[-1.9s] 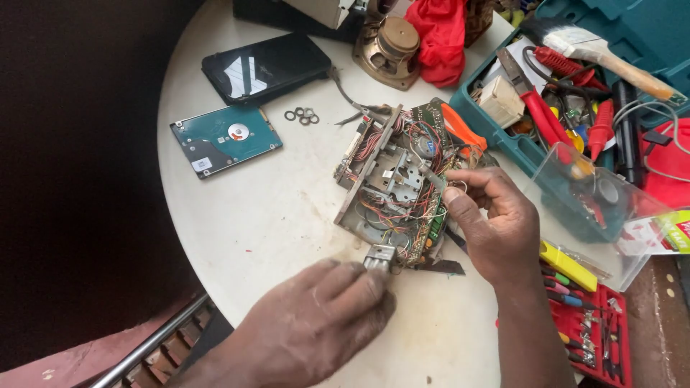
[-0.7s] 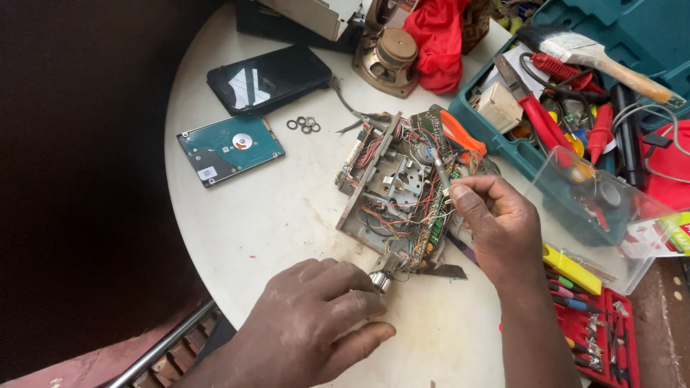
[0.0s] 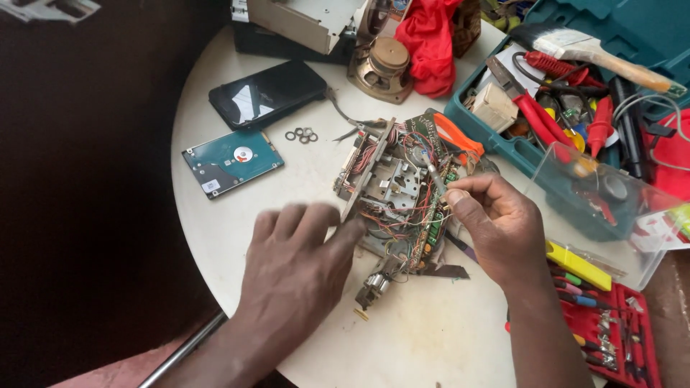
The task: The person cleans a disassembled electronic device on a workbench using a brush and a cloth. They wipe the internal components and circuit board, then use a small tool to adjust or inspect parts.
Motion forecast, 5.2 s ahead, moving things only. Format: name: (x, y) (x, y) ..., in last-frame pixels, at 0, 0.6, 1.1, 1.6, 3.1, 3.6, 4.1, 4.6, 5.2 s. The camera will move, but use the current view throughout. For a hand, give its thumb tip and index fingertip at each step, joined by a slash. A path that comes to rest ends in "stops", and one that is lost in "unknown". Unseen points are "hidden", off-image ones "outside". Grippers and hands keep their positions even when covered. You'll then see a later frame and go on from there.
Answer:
open electronic device chassis with wires: (399, 194) (400, 195) (398, 194) (397, 196) (399, 196) (397, 194) (399, 194) (398, 199) (392, 206)
wired potentiometer with metal shaft: (437, 180) (441, 183) (444, 190) (454, 201) (450, 196) (450, 195) (447, 194) (450, 202) (450, 202)
left hand: (351, 241)/(358, 226) (358, 238)/(360, 218) (358, 223)/(363, 218) (334, 182)/(340, 164) (362, 158)/(377, 141) (356, 163)/(379, 138) (361, 161)/(384, 134) (360, 162)/(378, 148) (423, 102)/(419, 103)
right hand: (454, 196)/(450, 191) (450, 199)/(447, 197) (449, 206)/(449, 214) (449, 208)/(455, 220) (443, 203)/(449, 216) (439, 203)/(447, 212) (443, 206)/(448, 212) (453, 199)/(452, 201) (521, 188)/(514, 187)

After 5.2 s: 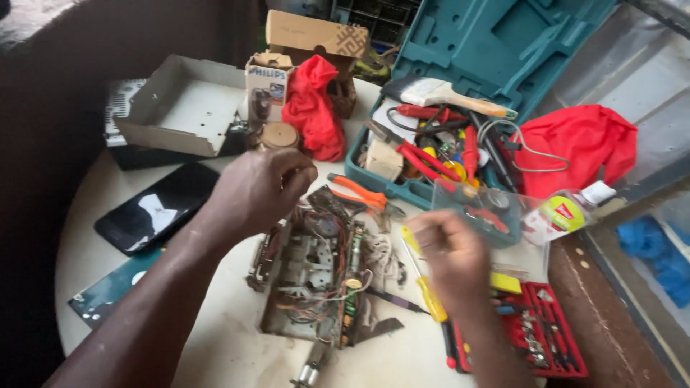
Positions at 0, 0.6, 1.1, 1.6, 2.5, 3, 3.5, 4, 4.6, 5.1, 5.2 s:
wide paintbrush with wooden handle: (442, 94) (453, 95) (447, 130) (433, 206) (396, 261) (376, 222) (374, 248) (371, 255) (375, 256) (367, 234) (361, 240)
left hand: (315, 173)/(314, 173) (292, 167)/(306, 169) (297, 160)/(310, 161) (323, 170)/(341, 155) (342, 207)/(342, 207) (323, 158)/(333, 151) (324, 160)/(336, 149) (329, 213)/(322, 214) (326, 211)/(325, 211) stops
right hand: (418, 225)/(414, 224) (503, 129)/(507, 117) unknown

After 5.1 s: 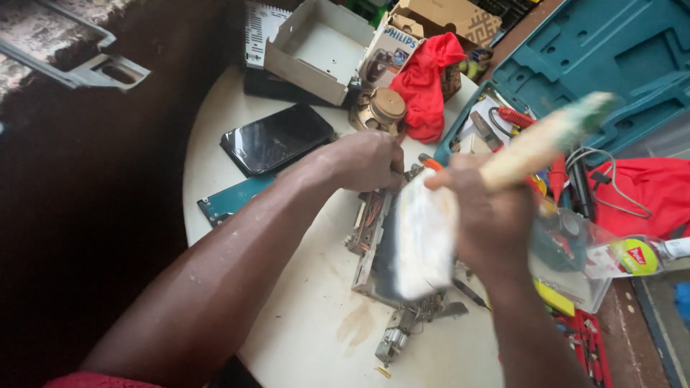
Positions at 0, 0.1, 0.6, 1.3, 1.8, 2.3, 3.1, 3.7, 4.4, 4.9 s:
open electronic device chassis with wires: (375, 232) (372, 231) (372, 231) (390, 245) (394, 244) (394, 244) (380, 235) (373, 219) (373, 218) (405, 278)
wide paintbrush with wooden handle: (447, 210) (440, 215) (437, 230) (465, 193) (543, 202) (508, 185) (461, 249) (445, 269) (473, 264) (410, 222)
left hand: (396, 179)/(397, 178) (395, 180)/(395, 178) (397, 180)/(394, 178) (386, 164)/(389, 179) (388, 168)/(380, 183) (391, 168)/(391, 180) (390, 163)/(390, 177) (386, 163)/(391, 177) (385, 167)/(392, 179) (386, 167)/(374, 171)
right hand: (467, 165)/(437, 177) (452, 166)/(425, 180) (455, 167)/(431, 182) (486, 154)/(461, 161) (593, 153)/(571, 159) (540, 150)/(516, 149) (477, 223)/(476, 219) (493, 233)/(500, 235) (496, 187)/(461, 201) (421, 138)/(423, 178)

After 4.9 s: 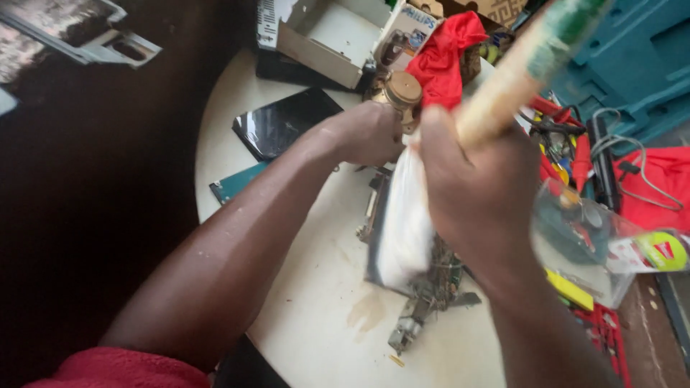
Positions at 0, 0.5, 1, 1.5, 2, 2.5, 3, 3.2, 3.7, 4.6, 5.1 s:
open electronic device chassis with wires: (415, 259) (421, 248) (417, 234) (421, 239) (416, 258) (418, 227) (425, 243) (417, 247) (415, 255) (445, 251) (445, 251)
wide paintbrush with wooden handle: (420, 194) (414, 170) (444, 127) (476, 134) (450, 176) (555, 214) (623, 261) (629, 253) (629, 244) (617, 246) (632, 250)
wired potentiometer with metal shaft: hidden hidden hidden hidden hidden hidden (492, 250) (492, 250) (470, 263) (427, 289) (369, 309)
left hand: (398, 145)/(385, 150) (384, 136)/(383, 148) (375, 145)/(381, 158) (381, 152)/(388, 160) (370, 171)/(363, 169) (377, 171)/(381, 178) (427, 166)/(434, 168) (436, 171)/(436, 171) (468, 234)/(445, 226) (438, 294)/(427, 290) (370, 323)/(367, 317)
right hand: (434, 106)/(435, 148) (430, 103)/(441, 149) (460, 84)/(468, 95) (510, 75)/(503, 92) (465, 120)/(450, 134) (625, 177)/(606, 188) outside/(676, 215) outside outside/(655, 238) outside/(633, 227) outside/(656, 236)

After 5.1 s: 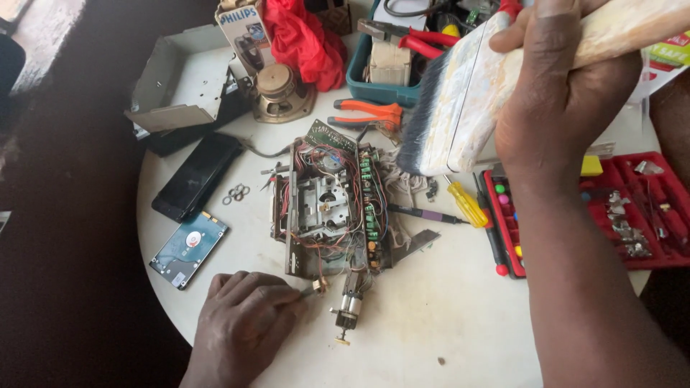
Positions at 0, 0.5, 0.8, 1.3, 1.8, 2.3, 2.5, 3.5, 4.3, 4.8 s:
open electronic device chassis with wires: (330, 205) (330, 205) (322, 210) (319, 207) (332, 204) (317, 205) (310, 199) (291, 175) (293, 181) (318, 208)
wide paintbrush with wooden handle: (485, 86) (482, 86) (459, 64) (438, 88) (488, 90) (513, 87) (510, 89) (527, 78) (523, 84) (531, 71)
small metal motor assembly: (349, 304) (349, 304) (349, 304) (349, 304) (349, 304) (302, 307) (273, 293) hidden hidden hidden
white stringy cloth rag: (401, 183) (401, 183) (401, 183) (401, 183) (401, 183) (401, 183) (401, 183) (401, 183) (392, 177) (396, 200)
left hand: (303, 303)/(294, 299) (283, 139)/(287, 130) (302, 143)/(311, 129) (284, 141)/(300, 125) (302, 222)/(280, 227) (269, 226)/(282, 219) (258, 208)/(265, 198) (385, 191)/(383, 196) (368, 179)/(375, 171) (355, 175)/(352, 156)
right hand: outside/(513, 48) (537, 8)/(516, 26) (510, 3)/(497, 22) (516, 7)/(489, 44) (555, 1)/(516, 24) (567, 1)/(533, 10) (567, 1)/(529, 13) outside outside/(533, 23) outside/(561, 13)

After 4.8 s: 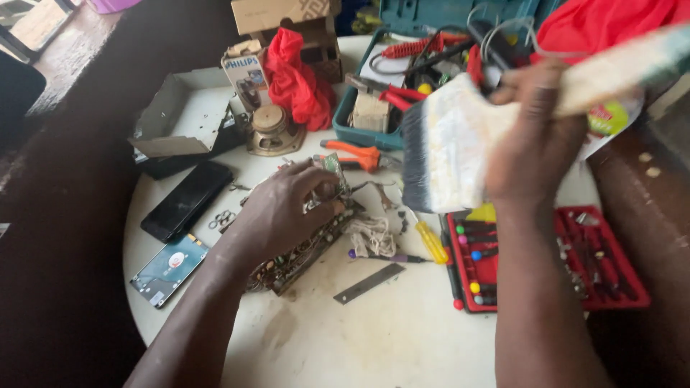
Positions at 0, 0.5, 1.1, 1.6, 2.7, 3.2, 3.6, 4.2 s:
open electronic device chassis with wires: (300, 237) (301, 225) (310, 227) (312, 222) (317, 226) (322, 222) (303, 233) (304, 219)
wide paintbrush with wooden handle: (477, 135) (539, 123) (457, 49) (439, 58) stops
white stringy cloth rag: (372, 236) (372, 236) (372, 236) (376, 238) (379, 238) (386, 241) (364, 239) (362, 235)
left hand: (336, 208)/(335, 191) (336, 203)/(331, 194) (336, 219)/(332, 207) (329, 203)/(329, 197) (332, 200)/(330, 193) (324, 195)/(307, 202) (314, 203)/(301, 211) (314, 201)/(315, 202)
right hand: (553, 72)/(510, 86) (658, 70)/(608, 88) (489, 11)/outside (351, 216)/(373, 214) (374, 205)/(375, 215) (383, 210)/(387, 211) (362, 209)/(378, 216) (351, 214)/(369, 216)

